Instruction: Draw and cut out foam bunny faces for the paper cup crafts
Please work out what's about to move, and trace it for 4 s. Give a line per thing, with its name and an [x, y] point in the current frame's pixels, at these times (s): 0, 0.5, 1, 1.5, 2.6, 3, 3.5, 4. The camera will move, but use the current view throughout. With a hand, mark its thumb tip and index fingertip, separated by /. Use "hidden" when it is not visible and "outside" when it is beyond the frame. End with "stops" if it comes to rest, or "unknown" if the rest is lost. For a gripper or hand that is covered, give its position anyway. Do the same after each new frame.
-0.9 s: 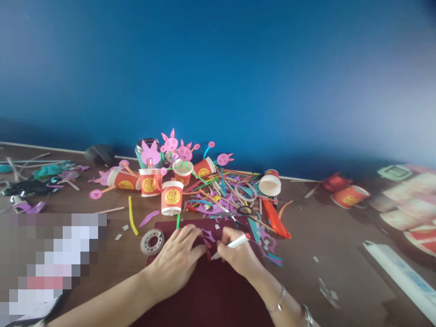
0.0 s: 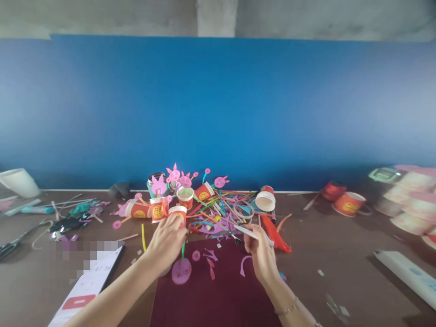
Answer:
white marker pen: [254, 235] [234, 242] [234, 248] [225, 243] [203, 238] [205, 239] [205, 239] hidden
red marker cap: hidden [200, 234] [211, 246] [206, 238] [191, 228] [191, 228] [191, 228] hidden
pink foam bunny face: [181, 271] [181, 271] [181, 271] [181, 271] [181, 271] [184, 268] [179, 271] [200, 244]
left hand: [183, 232]/[185, 237] [202, 237]/[201, 235] [211, 246]/[211, 249] [184, 245]/[188, 240] [178, 263]/[185, 257] [175, 262]/[183, 258] [175, 258]/[179, 262] [186, 248]/[191, 244]
right hand: [252, 227]/[246, 229] [235, 235]/[237, 245] [229, 241]/[230, 250] [219, 240]/[218, 241] [198, 258]/[189, 258] [181, 280]/[189, 259] [184, 276]/[185, 263] [207, 243]/[203, 232]

